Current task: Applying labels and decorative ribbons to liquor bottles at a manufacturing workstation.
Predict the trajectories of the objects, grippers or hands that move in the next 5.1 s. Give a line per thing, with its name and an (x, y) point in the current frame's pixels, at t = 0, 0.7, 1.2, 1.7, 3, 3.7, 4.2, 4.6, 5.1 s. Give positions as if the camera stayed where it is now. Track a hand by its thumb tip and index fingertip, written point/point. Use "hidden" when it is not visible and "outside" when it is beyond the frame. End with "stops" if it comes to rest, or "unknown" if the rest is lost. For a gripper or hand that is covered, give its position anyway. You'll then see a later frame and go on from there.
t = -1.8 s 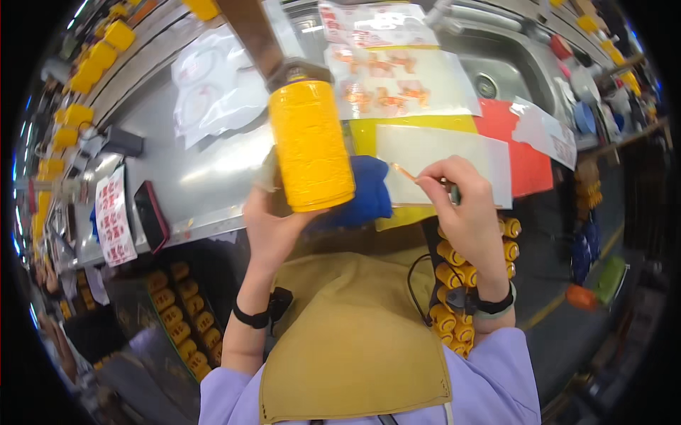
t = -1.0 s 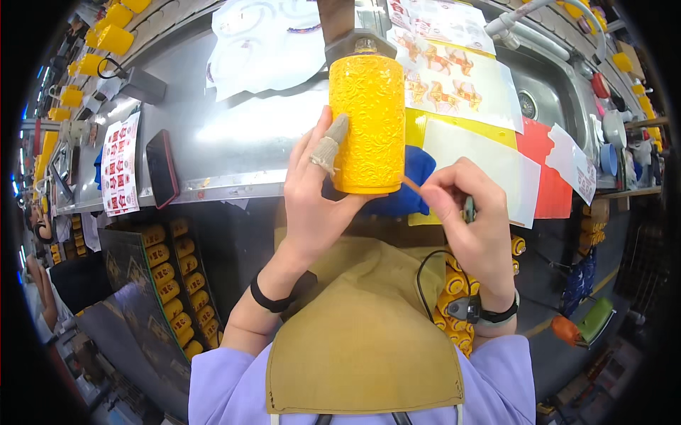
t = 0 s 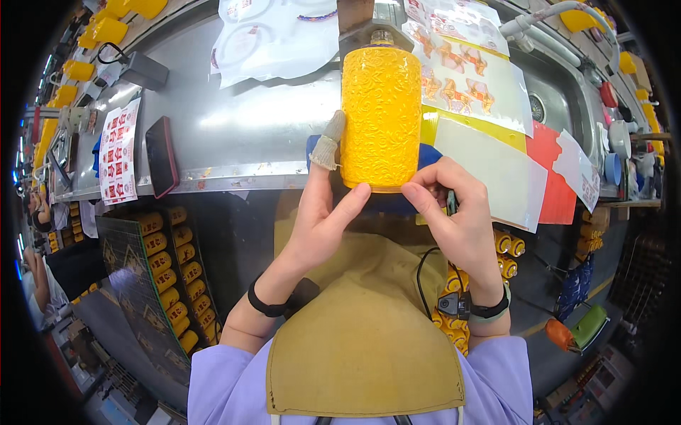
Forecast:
left hand: (366, 188)/(337, 120) (355, 194)/(365, 190) (363, 190)/(368, 183) (364, 187)/(362, 175) (361, 186)/(371, 184) (361, 188)/(372, 186) (360, 188)/(367, 182) (370, 187)/(373, 181) (370, 190)/(381, 182)
right hand: (408, 191)/(416, 189) (408, 193)/(416, 191) (417, 192)/(424, 189) (423, 188)/(429, 190) (419, 188)/(427, 190) stops

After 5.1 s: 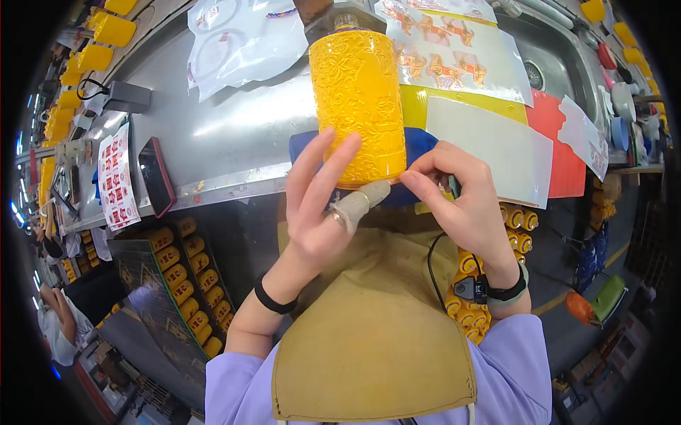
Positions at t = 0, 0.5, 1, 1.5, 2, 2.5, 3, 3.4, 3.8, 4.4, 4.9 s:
thin orange decal strip: (387, 182) (387, 182) (377, 183) (376, 184) (367, 185) (365, 187) (370, 185) (375, 185) (379, 183) (387, 179) hidden
black and teal scraper: (453, 186) (457, 186) (449, 189) (458, 185) (430, 185) (432, 182) (434, 180) (438, 180) (471, 194) (486, 198) (475, 188)
left hand: (360, 185)/(369, 176) (351, 184)/(365, 171) (348, 184)/(358, 180) (358, 185)/(361, 180) (356, 182)/(350, 173) (353, 185)/(354, 178) (352, 185)/(358, 180) (345, 186)/(342, 166) (363, 187)/(372, 179) (358, 180)/(374, 176) (374, 195)/(373, 184)
right hand: (408, 178)/(417, 178) (411, 178)/(420, 178) (402, 180)/(415, 180) (414, 170)/(426, 173) (378, 183)/(404, 169) (375, 185)/(401, 173) (377, 182)/(400, 172) (390, 171)/(397, 171) (459, 144)/(444, 149) (496, 135)/(471, 134) (489, 136)/(467, 135)

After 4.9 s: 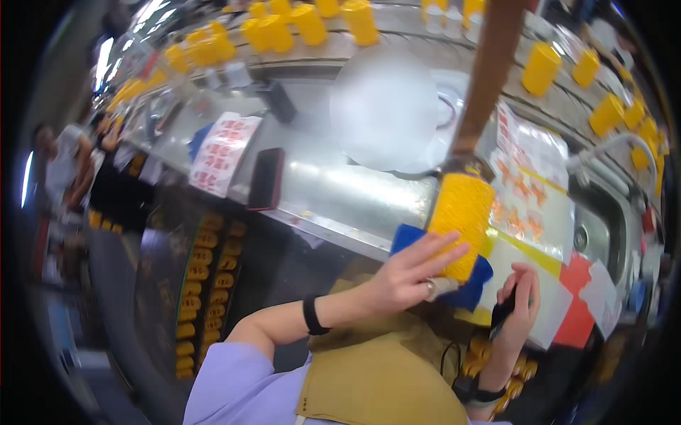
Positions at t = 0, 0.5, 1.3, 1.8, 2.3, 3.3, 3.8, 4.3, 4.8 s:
black and teal scraper: (503, 309) (496, 296) (496, 288) (498, 296) (501, 295) (496, 296) (492, 296) (509, 293) (505, 299)
left hand: (436, 289)/(441, 281) (454, 285)/(445, 277) (457, 284)/(446, 279) (448, 280)/(439, 276) (446, 278)/(450, 264) (452, 285)/(437, 281) (454, 279)/(442, 276) (459, 285)/(450, 280) (459, 285)/(448, 281)
right hand: (527, 276)/(513, 271) (514, 256)/(500, 257) (510, 256)/(496, 252) (516, 258)/(501, 256) (519, 261)/(507, 254) (512, 261)/(498, 258) (505, 262)/(492, 261) (487, 280)/(488, 247) (486, 283)/(481, 267)

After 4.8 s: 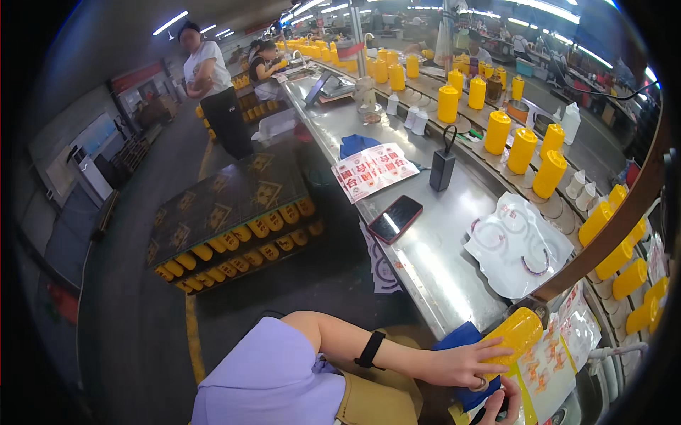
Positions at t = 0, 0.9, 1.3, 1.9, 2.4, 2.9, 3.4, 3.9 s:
left hand: (472, 386)/(468, 379) (474, 384)/(470, 378) (471, 380)/(467, 373) (476, 383)/(491, 374) (474, 366)/(494, 325) (462, 367)/(493, 328) (464, 368)/(493, 328) (471, 371)/(490, 333)

